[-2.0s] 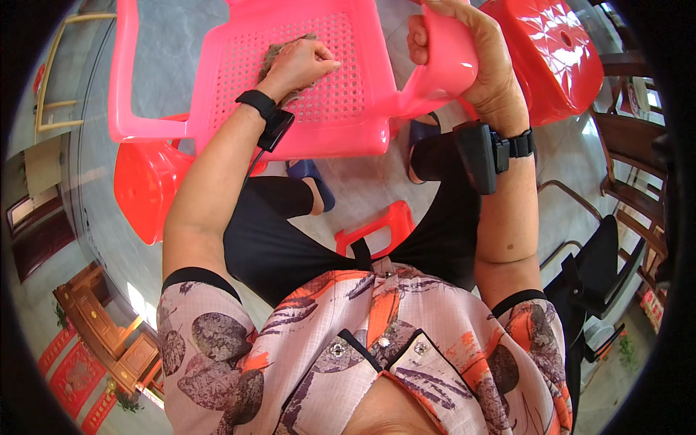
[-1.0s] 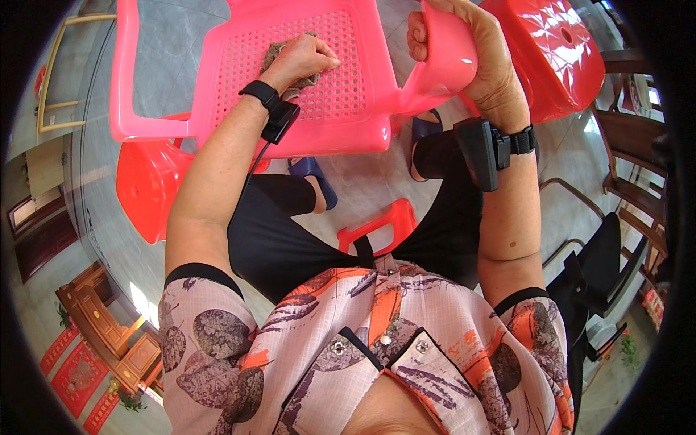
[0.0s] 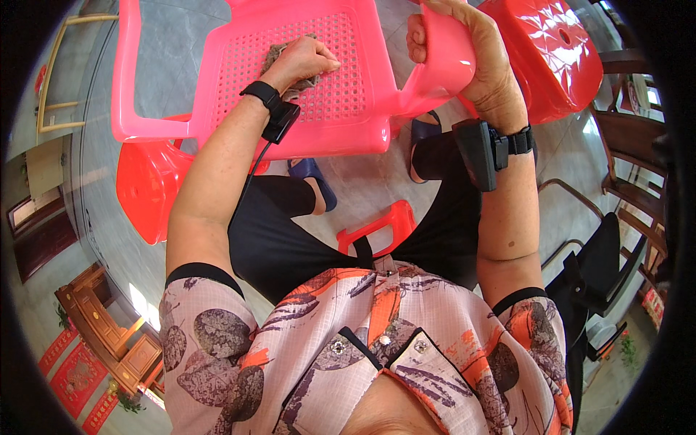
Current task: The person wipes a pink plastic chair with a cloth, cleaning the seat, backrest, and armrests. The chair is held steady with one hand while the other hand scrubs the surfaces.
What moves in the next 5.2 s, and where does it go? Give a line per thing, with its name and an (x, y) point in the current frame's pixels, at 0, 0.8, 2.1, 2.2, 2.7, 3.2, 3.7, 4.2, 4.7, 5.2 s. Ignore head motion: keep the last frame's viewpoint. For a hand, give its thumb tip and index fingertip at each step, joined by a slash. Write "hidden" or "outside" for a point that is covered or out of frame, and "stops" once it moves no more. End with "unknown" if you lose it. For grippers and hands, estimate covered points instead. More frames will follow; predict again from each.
left hand: (338, 63)/(331, 66) (338, 63)/(332, 65) (338, 63)/(333, 64) (338, 63)/(332, 64) (340, 61)/(332, 63) (343, 63)/(335, 63) (347, 66)/(338, 67) (348, 63)/(339, 67) (345, 63)/(337, 67) (301, 78)/(302, 43)

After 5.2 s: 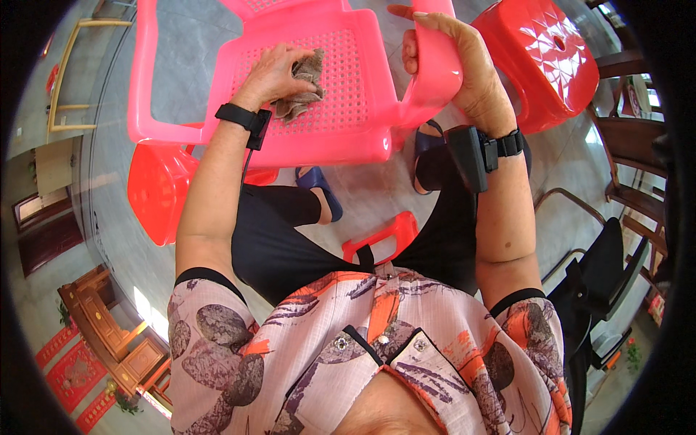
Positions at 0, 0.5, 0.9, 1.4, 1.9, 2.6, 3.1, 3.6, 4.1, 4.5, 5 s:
brown-grey cleaning cloth: (301, 85) (321, 86) (311, 70) (320, 80) (333, 75) (356, 83) (308, 48) (247, 33) (316, 26) (303, 19) (374, 64)
left hand: (309, 91)/(310, 56) (312, 94)/(324, 80) (307, 83)/(319, 64) (315, 67)/(337, 56) (326, 88)/(331, 72) (347, 95)/(357, 88) (318, 52)/(324, 43) (254, 41)/(252, 28) (318, 35)/(325, 27) (300, 35)/(304, 16) (356, 73)/(379, 66)

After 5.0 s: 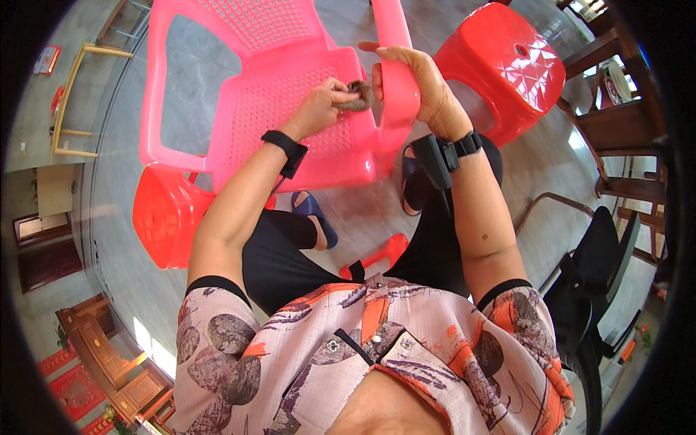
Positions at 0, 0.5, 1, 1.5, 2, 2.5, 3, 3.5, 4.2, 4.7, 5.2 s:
brown-grey cleaning cloth: (356, 96) (362, 132) (362, 151) (275, 151) (255, 161) (350, 160) (233, 159) (348, 139) (342, 117) (239, 112) (333, 103)
left hand: (340, 105)/(360, 97) (338, 139)/(362, 133) (338, 167)/(358, 152) (274, 166)/(281, 148) (249, 178)/(258, 160) (363, 182)/(365, 158) (236, 174)/(234, 157) (344, 152)/(357, 135) (343, 132)/(349, 119) (237, 115)/(238, 113) (320, 114)/(330, 108)

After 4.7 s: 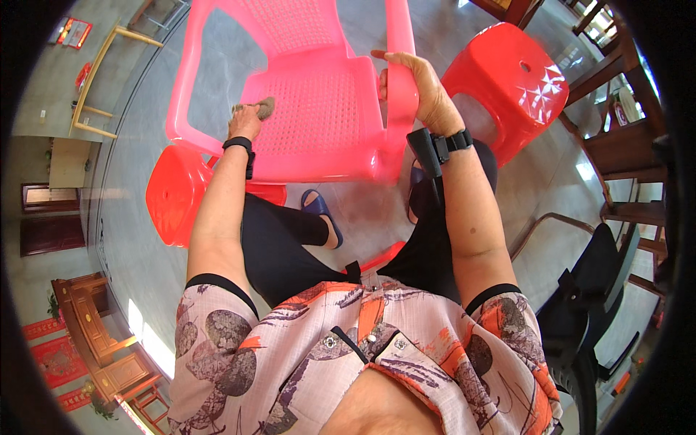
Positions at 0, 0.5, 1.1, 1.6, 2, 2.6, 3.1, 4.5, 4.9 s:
brown-grey cleaning cloth: (259, 109) (347, 108) (348, 91) (255, 80) (358, 84) (268, 73) (373, 82) (344, 87) (408, 52)
left hand: (257, 112)/(258, 110) (333, 117)/(343, 112) (351, 103)/(358, 92) (261, 82)/(267, 71) (350, 97)/(370, 85) (276, 80)/(276, 62) (360, 93)/(380, 80) (344, 99)/(349, 81) (412, 74)/(415, 54)
right hand: (387, 54)/(372, 56) (393, 56)/(376, 58) (400, 55)/(381, 57) (401, 53)/(382, 59) (401, 55)/(379, 59) (398, 55)/(379, 60) (396, 54)/(375, 58) (415, 34)/(373, 51) (408, 63)/(391, 43)

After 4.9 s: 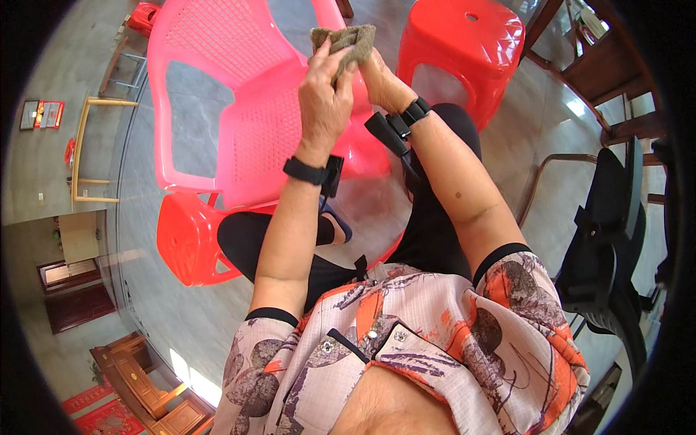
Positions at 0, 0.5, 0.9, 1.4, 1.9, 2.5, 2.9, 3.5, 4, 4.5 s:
brown-grey cleaning cloth: (344, 46) (357, 130) (345, 140) (344, 151) (330, 126) (328, 151) (329, 144) (321, 100) (262, 182) (277, 183)
left hand: (354, 64)/(351, 45) (365, 148)/(369, 127) (352, 163)/(356, 146) (355, 170)/(358, 156) (340, 137)/(340, 124) (337, 164)/(341, 145) (336, 147)/(340, 129) (338, 111)/(341, 102) (281, 186)/(270, 169) (296, 195)/(282, 173)
right hand: (349, 55)/(329, 42) (334, 42)/(320, 59) (334, 39)/(320, 60) stops

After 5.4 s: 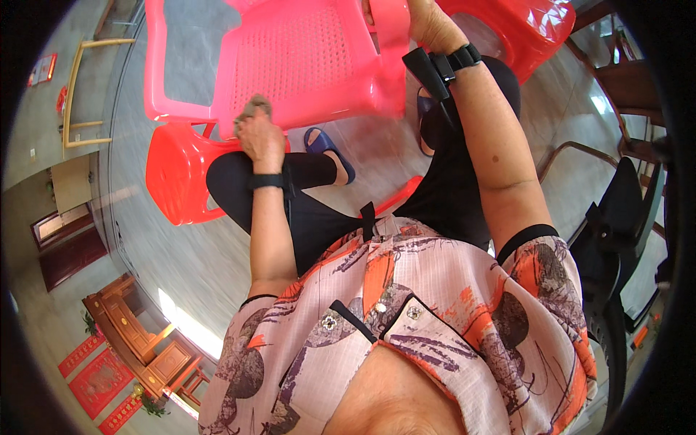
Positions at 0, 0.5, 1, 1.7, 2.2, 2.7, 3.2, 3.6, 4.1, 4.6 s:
brown-grey cleaning cloth: (253, 113) (354, 58) (339, 31) (343, 97) (363, 96) (388, 121) (391, 177) (357, 94) (269, 110) (223, 118)
left hand: (267, 122)/(263, 114) (360, 61)/(362, 46) (362, 42)/(365, 32) (353, 118)/(370, 98) (392, 120)/(384, 110) (405, 125)/(406, 107) (403, 165)/(397, 165) (351, 106)/(352, 88) (265, 103)/(241, 104) (213, 108)/(223, 117)

